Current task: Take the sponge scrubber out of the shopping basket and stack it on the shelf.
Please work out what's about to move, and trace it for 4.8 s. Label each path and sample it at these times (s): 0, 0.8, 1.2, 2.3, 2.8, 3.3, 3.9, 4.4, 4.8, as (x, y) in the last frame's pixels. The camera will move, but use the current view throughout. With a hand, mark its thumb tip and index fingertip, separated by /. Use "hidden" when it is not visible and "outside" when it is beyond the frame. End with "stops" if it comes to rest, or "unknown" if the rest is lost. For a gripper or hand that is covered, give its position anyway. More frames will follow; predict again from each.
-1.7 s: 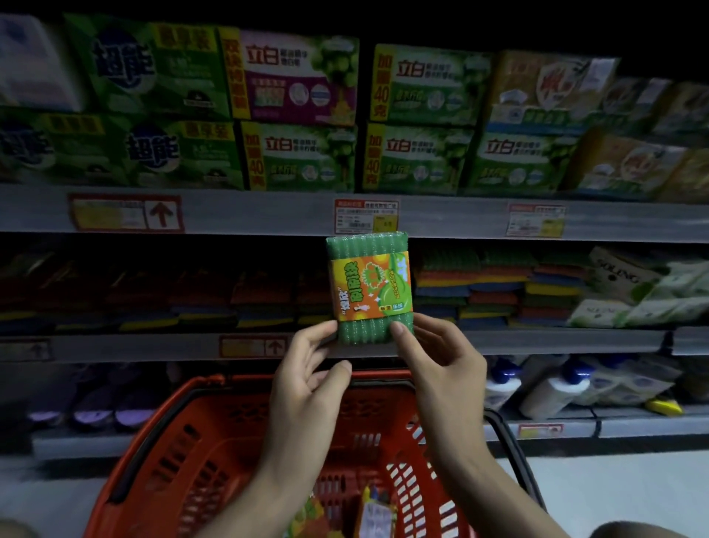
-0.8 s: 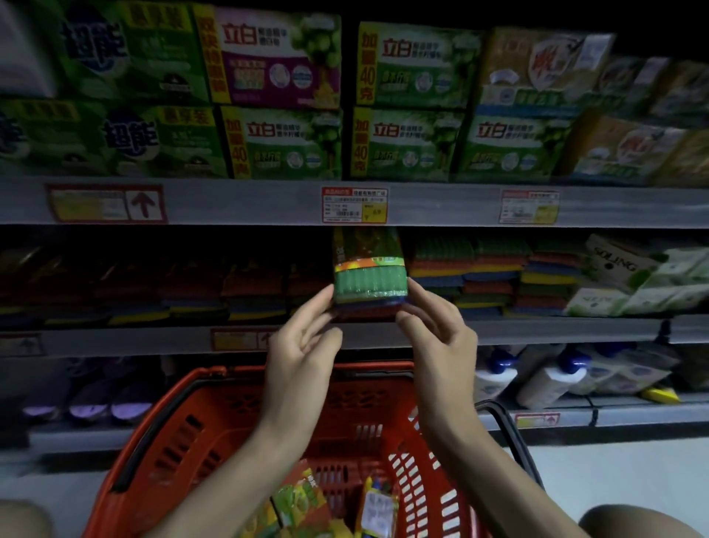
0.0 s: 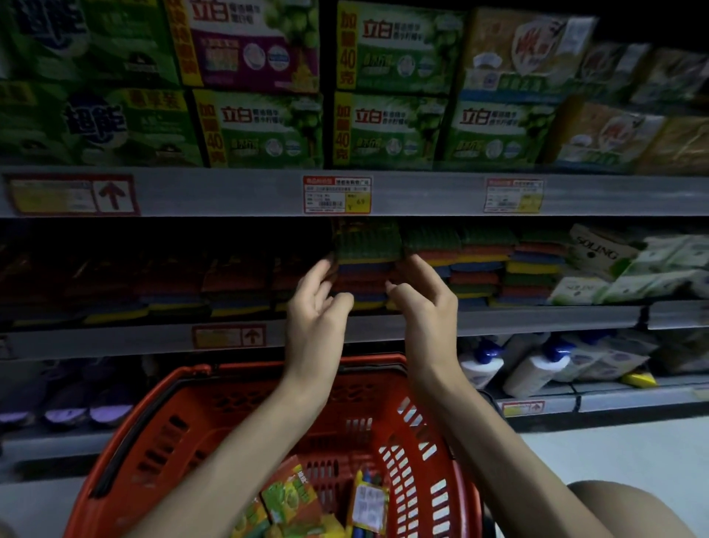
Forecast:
left hand: (346, 292)/(329, 253) (338, 288)/(319, 258) (340, 293)/(327, 273) (343, 285)/(343, 291) (342, 284)/(346, 285) (379, 291)/(383, 292) (427, 295)/(427, 285) (422, 286)/(424, 278) (422, 291)/(423, 283)
right hand: (389, 285)/(408, 250) (396, 293)/(406, 258) (395, 297)/(392, 281) (382, 280)/(392, 288) (387, 283)/(402, 287) (411, 284)/(417, 286) (464, 292)/(460, 289) (466, 296)/(464, 289) (464, 307)/(461, 303)

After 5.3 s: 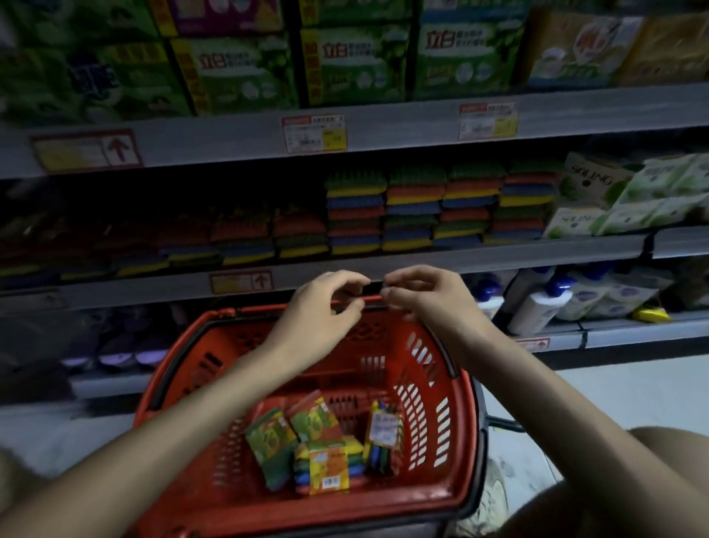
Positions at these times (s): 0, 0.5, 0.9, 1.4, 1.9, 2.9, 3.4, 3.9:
yellow-topped multicolor sponge pack: (329, 466) (329, 466) (331, 464) (338, 424) (286, 370) (254, 379) (278, 356) (285, 337)
yellow-topped multicolor sponge pack: (383, 437) (383, 437) (383, 437) (383, 437) (383, 437) (388, 442) (353, 389) (340, 348)
left hand: (363, 297)/(369, 278) (257, 397)/(266, 362) (221, 414)/(230, 381) (233, 404)/(239, 373) (260, 358)/(264, 355) (235, 366)/(240, 355) (263, 345)/(267, 344) (269, 314)/(275, 322)
right hand: (384, 291)/(384, 284) (333, 430)/(325, 404) (328, 484)/(298, 428) (320, 443)/(315, 396) (269, 391)/(288, 348) (362, 432)/(367, 395) (329, 371)/(325, 351) (315, 319)/(325, 304)

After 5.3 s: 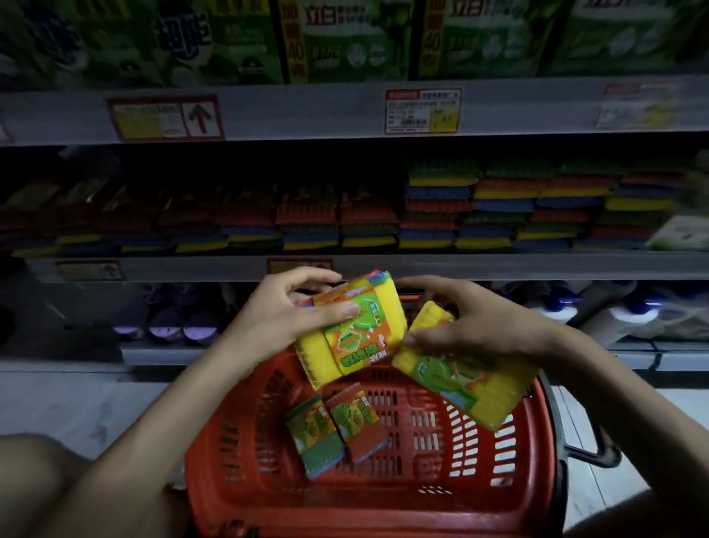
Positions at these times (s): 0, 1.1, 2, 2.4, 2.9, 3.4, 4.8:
yellow-topped multicolor sponge pack: (350, 328) (357, 326) (327, 224) (353, 202) (368, 192) (369, 189) (372, 187)
yellow-topped multicolor sponge pack: (465, 368) (468, 379) (380, 409) (395, 360) (403, 319) (401, 299) (416, 309)
left hand: (353, 310)/(343, 281) (343, 330)/(341, 275) (297, 252)/(295, 256) (309, 241)/(314, 223) (329, 242)/(328, 216) (330, 227)/(325, 213) (342, 234)/(332, 214)
right hand: (409, 340)/(392, 277) (411, 343)/(398, 281) (343, 343)/(354, 260) (371, 300)/(384, 225) (384, 265)/(399, 202) (377, 248)/(405, 198) (399, 248)/(413, 219)

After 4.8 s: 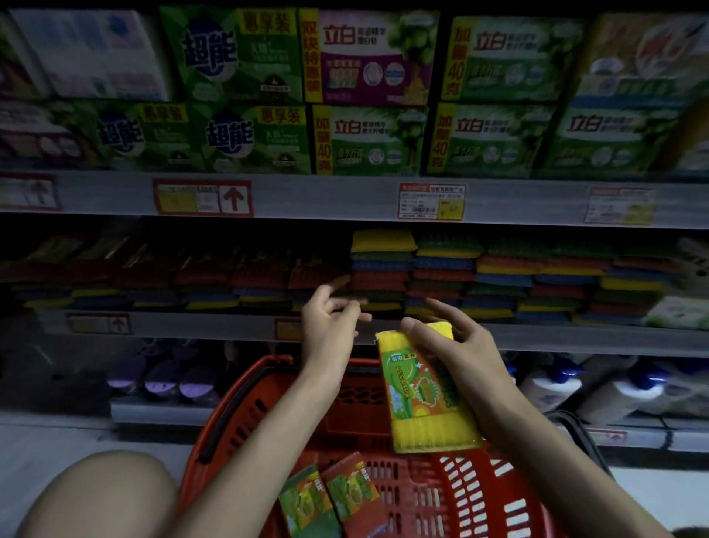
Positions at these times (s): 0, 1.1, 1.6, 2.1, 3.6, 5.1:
yellow-topped multicolor sponge pack: (428, 387) (314, 351) (310, 346) (307, 343) (378, 326) (338, 330)
left hand: (352, 300)/(342, 280) (308, 312)/(306, 310) unknown
right hand: (409, 322)/(420, 292) (402, 298)/(407, 305) unknown

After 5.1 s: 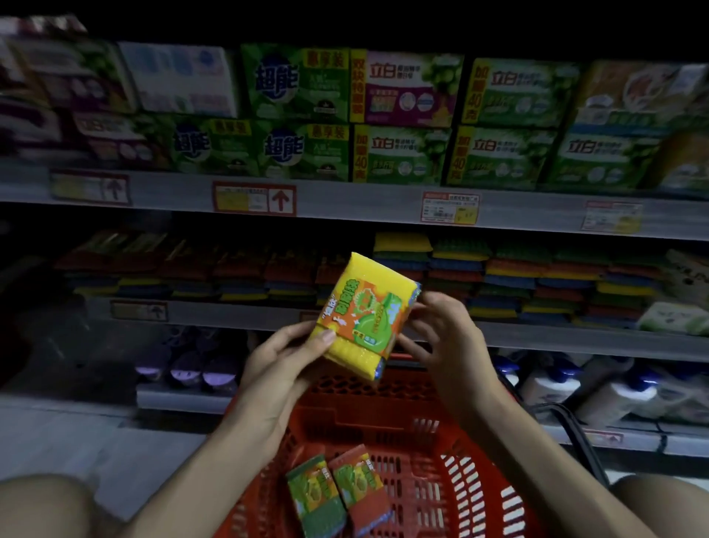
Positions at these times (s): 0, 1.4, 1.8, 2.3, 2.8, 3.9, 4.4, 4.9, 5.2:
yellow-topped multicolor sponge pack: (367, 316) (340, 256) stops
left hand: (331, 340)/(327, 327) (311, 292)/(307, 262) (315, 285)/(307, 258) (315, 287)/(308, 264) (322, 277)/(313, 280) (317, 285)/(317, 283) (330, 330)/(334, 290) (332, 332)/(334, 288) (332, 345)/(333, 296)
right hand: (421, 301)/(417, 302) (348, 314)/(361, 261) (343, 304)/(370, 257) (351, 304)/(369, 260) (376, 284)/(374, 299) (375, 287)/(372, 299) (364, 340)/(360, 295) (362, 342)/(358, 296) (367, 347)/(368, 297)

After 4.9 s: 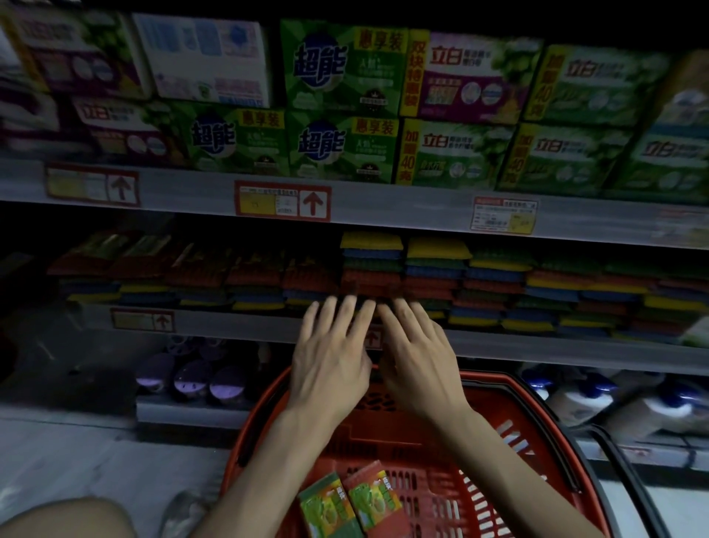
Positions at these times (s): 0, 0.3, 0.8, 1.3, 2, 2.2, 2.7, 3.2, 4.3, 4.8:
green and yellow-faced sponge pack: (329, 511) (329, 511) (329, 511) (329, 511) (337, 527) (336, 526) (336, 527) (328, 453) (341, 404) (345, 378)
red-topped multicolor sponge pack: (376, 500) (376, 500) (376, 500) (376, 500) (376, 502) (376, 502) (379, 513) (370, 520) (431, 460) (451, 421)
left hand: (360, 347)/(362, 299) (362, 362)/(362, 308) (365, 458)/(352, 394) outside/(339, 468) (346, 537)/(331, 459) (346, 536)/(326, 467) (351, 534)/(319, 470) (336, 468)/(307, 404) (286, 450)/(336, 380) (341, 423)/(331, 350)
right hand: (391, 358)/(387, 308) (399, 365)/(400, 309) (402, 448)/(411, 378) (384, 525)/(395, 478) (372, 514)/(390, 492) (380, 518)/(393, 494) (368, 509)/(385, 513) (365, 522)/(382, 523) (447, 512)/(438, 414) (459, 402)/(450, 360)

